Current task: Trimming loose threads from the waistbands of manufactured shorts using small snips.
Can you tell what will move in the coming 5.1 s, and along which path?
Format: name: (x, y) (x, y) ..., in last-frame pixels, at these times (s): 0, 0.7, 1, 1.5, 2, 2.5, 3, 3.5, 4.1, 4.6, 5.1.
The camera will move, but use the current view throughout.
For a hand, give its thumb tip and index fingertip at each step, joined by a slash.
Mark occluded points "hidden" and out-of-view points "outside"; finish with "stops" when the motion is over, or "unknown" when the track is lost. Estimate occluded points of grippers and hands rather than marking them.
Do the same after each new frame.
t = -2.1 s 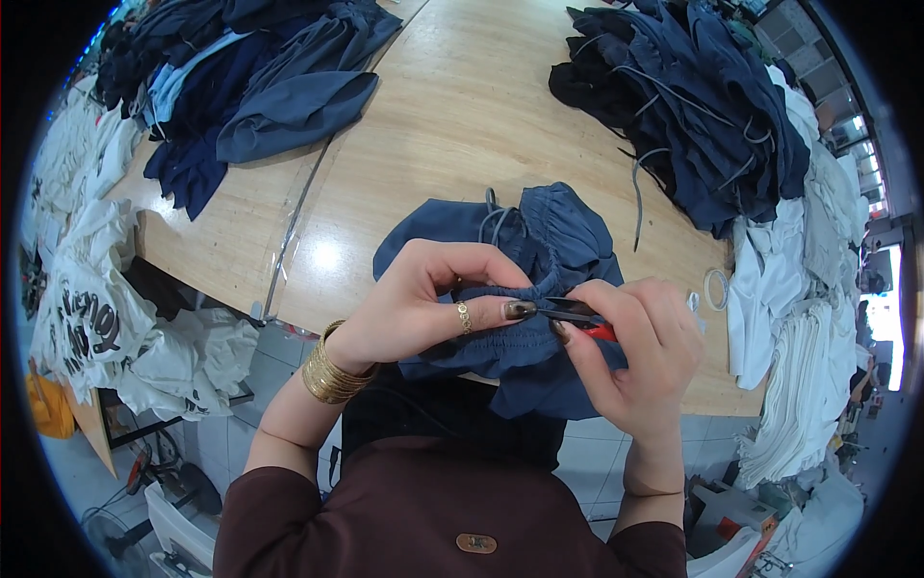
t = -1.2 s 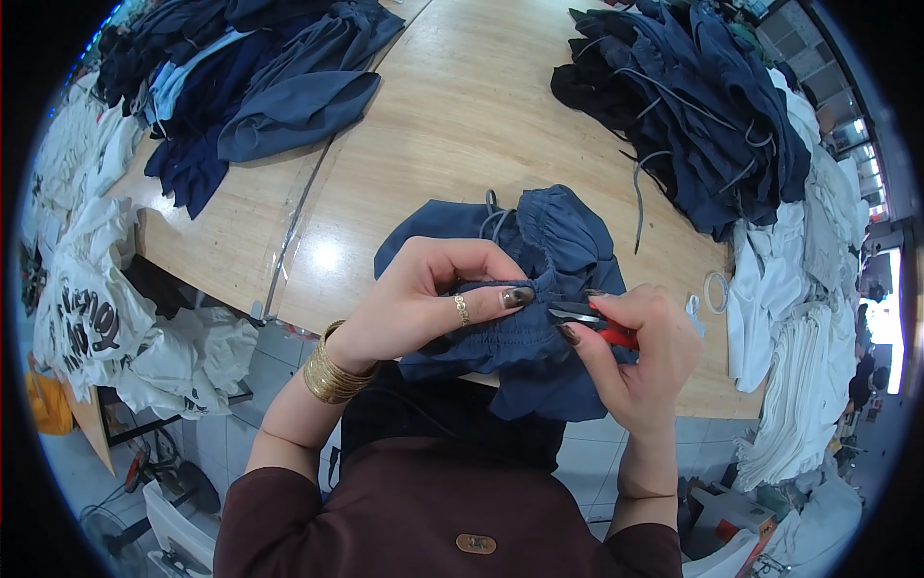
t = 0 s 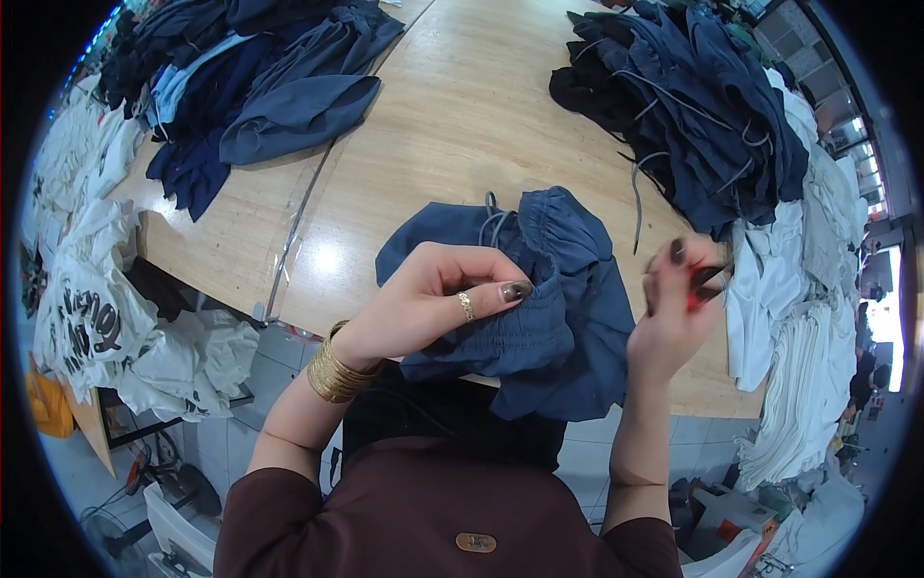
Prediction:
slate blue drawstring shorts: (515, 301) (509, 280) (495, 293) (493, 293) (500, 280) (487, 278) (484, 279) (486, 282) (482, 286) (486, 303) (486, 303)
red-handled thread snips: (699, 285) (662, 323) (645, 348) (554, 329) (499, 271) (544, 301) (605, 286) (571, 307) (574, 302) (606, 293) (616, 290)
left hand: (511, 297)/(523, 301) (360, 239)/(363, 243) (342, 258)/(336, 275) (395, 329)/(408, 305) (446, 272)/(457, 274) (434, 270)/(463, 282) (420, 268)/(452, 276) (437, 287)/(449, 268) (479, 315)/(487, 310) (459, 343)/(474, 306) (457, 342)/(474, 308)
right hand: (646, 255)/(654, 236) (639, 288)/(653, 279) (624, 302)/(640, 303) (548, 320)/(543, 300) (476, 273)/(478, 253) (505, 284)/(507, 271) (574, 271)/(573, 238) (518, 299)/(533, 273) (536, 301)/(532, 239) (557, 290)/(564, 297) (567, 289)/(574, 295)

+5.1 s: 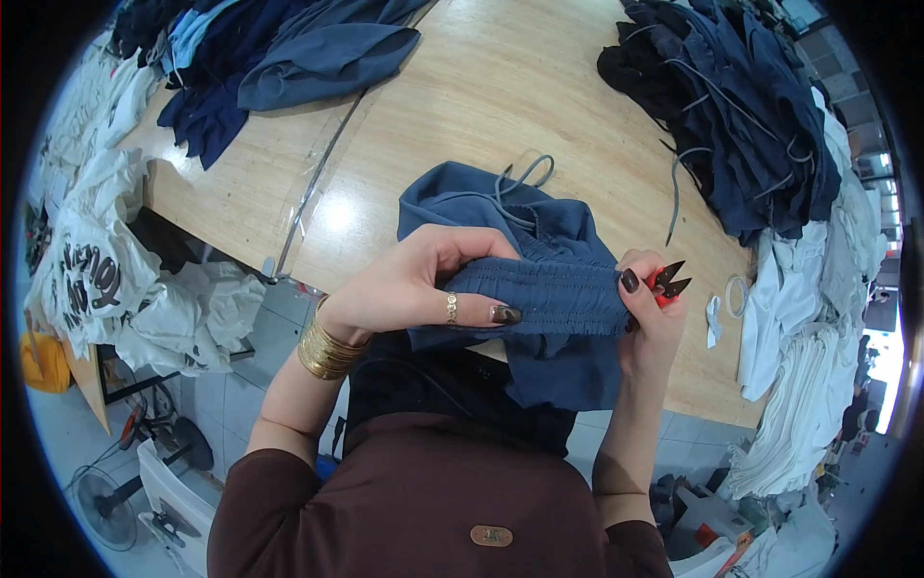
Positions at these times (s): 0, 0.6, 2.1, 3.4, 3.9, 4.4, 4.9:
red-handled thread snips: (666, 286) (661, 288) (592, 314) (663, 293) (616, 318) (607, 320) (607, 318)
left hand: (499, 323)/(520, 286) (512, 276)/(534, 278) (527, 275)/(518, 287) (526, 282)/(532, 286) (532, 310)/(537, 294) stops
right hand: (617, 277)/(622, 284) (619, 276)/(639, 246) (566, 312)/(596, 297) (617, 275)/(624, 287) (584, 315)/(612, 287) (585, 325)/(613, 303) (590, 322)/(613, 301)

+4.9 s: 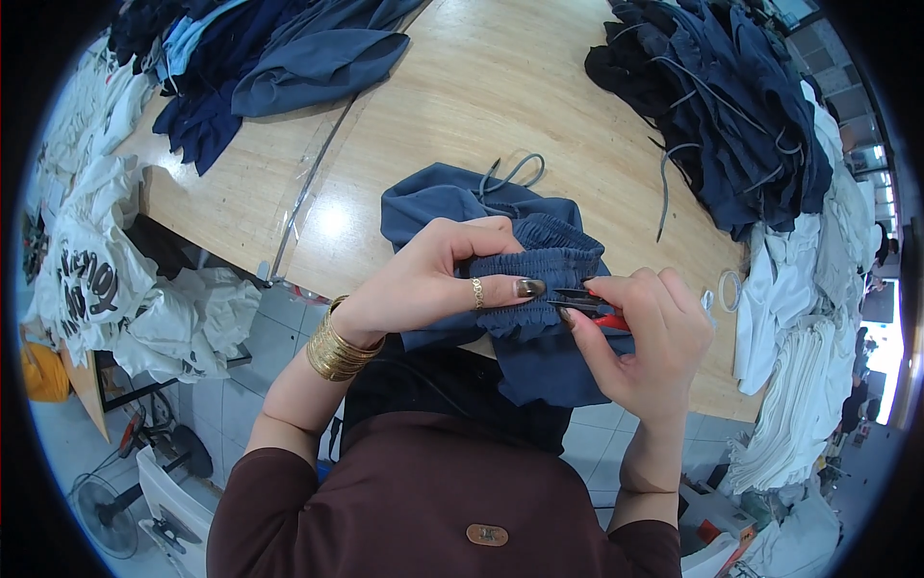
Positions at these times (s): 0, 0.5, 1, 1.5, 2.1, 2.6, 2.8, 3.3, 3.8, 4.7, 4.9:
red-handled thread snips: (595, 309) (594, 309) (603, 309) (598, 309) (614, 293) (623, 314) (624, 305) (596, 310) (617, 308) (605, 298) (605, 298)
left hand: (525, 300)/(520, 290) (524, 295)/(518, 289) (528, 285)/(516, 290) (529, 288)/(518, 291) (529, 289)/(521, 293) (533, 283)/(534, 288) (535, 281)/(529, 291) (539, 286)/(530, 292) (534, 289)/(537, 288) stops

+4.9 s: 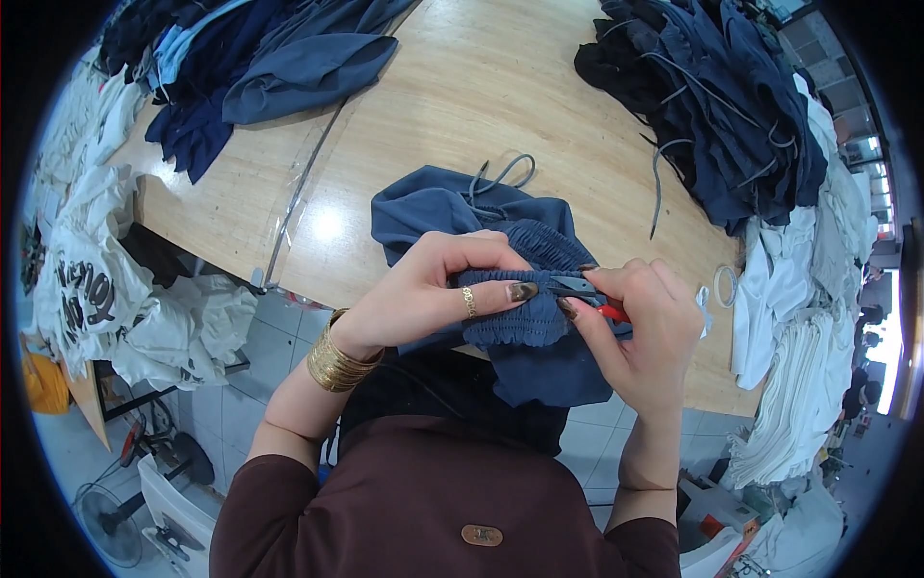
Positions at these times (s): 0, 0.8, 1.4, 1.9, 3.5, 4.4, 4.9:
red-handled thread snips: (595, 299) (592, 311) (589, 313) (610, 311) (591, 325) (587, 324) (594, 338)
left hand: (520, 297)/(533, 292) (521, 306)/(531, 300) (513, 304)/(530, 299) (518, 292)/(530, 291) (526, 292)/(505, 279) (520, 294)/(497, 265) (518, 295)/(506, 262)
right hand: (570, 306)/(593, 283) (566, 314)/(590, 302) (563, 315)/(589, 305) (580, 295)/(587, 267) (568, 328)/(593, 309) (562, 329)/(589, 311) (565, 314)/(585, 289)

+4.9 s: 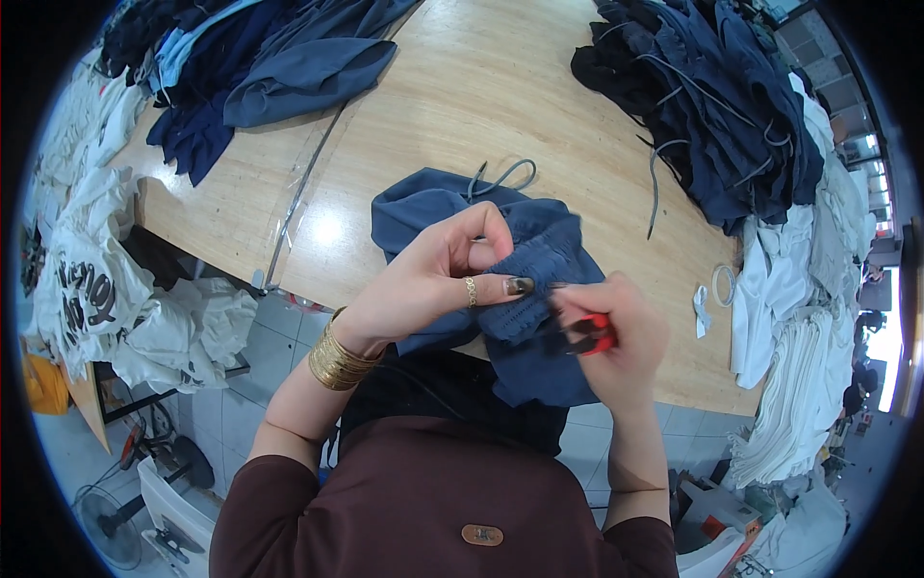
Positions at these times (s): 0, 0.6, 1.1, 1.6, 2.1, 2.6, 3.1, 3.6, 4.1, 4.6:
red-handled thread snips: (592, 334) (606, 271) (638, 275) (594, 323) (596, 292) (603, 299) (584, 299) (584, 299) (578, 295) (588, 297)
left hand: (517, 292)/(504, 260) (469, 298)/(516, 252) (502, 312)/(513, 285) (515, 307)/(522, 288) (511, 286)/(522, 282) (513, 289)/(523, 289) (516, 288)/(521, 283) (517, 286)/(523, 281) (517, 284)/(523, 281) (513, 287)/(528, 275)
right hand: (563, 311)/(582, 286) (559, 288)/(576, 282) (589, 270)/(604, 269) (554, 298)/(563, 278) (559, 309)/(592, 265) (569, 314)/(595, 287) (571, 310)/(587, 290) (573, 309)/(589, 287) (568, 304)/(582, 284) (576, 304)/(590, 286)

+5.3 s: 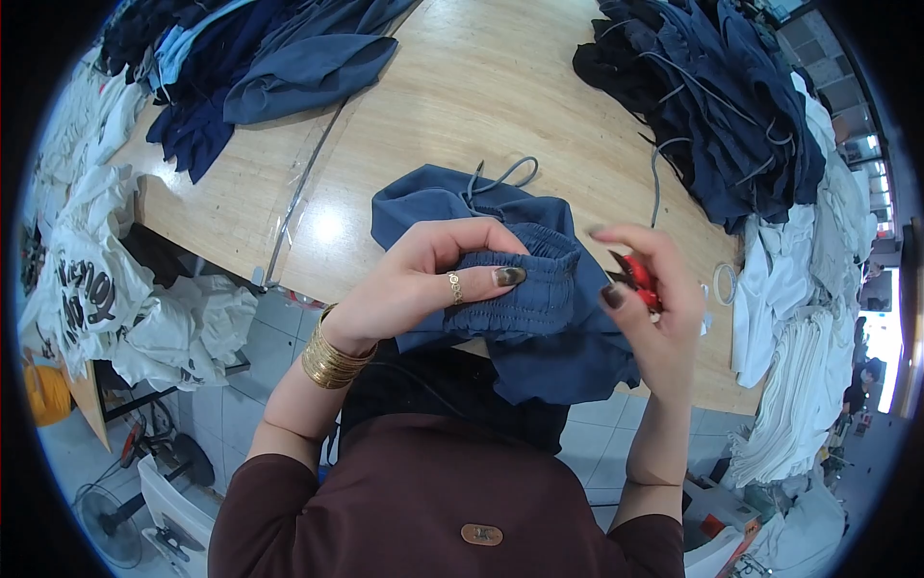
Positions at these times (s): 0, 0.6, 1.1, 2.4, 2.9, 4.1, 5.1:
red-handled thread snips: (638, 280) (619, 275) (618, 280) (600, 298) (604, 291) (590, 295) (616, 309)
left hand: (513, 278)/(522, 270) (480, 274)/(497, 264) (509, 302)/(530, 273) (514, 285)/(534, 275) (515, 279)/(536, 271) (518, 279)/(534, 275) (515, 276)/(530, 279)
right hand: (584, 295)/(597, 270) (563, 283)/(565, 280) (573, 278)/(581, 277) (577, 299)/(595, 269) (576, 293)/(594, 267) (564, 302)/(586, 273) (569, 287)/(580, 261)

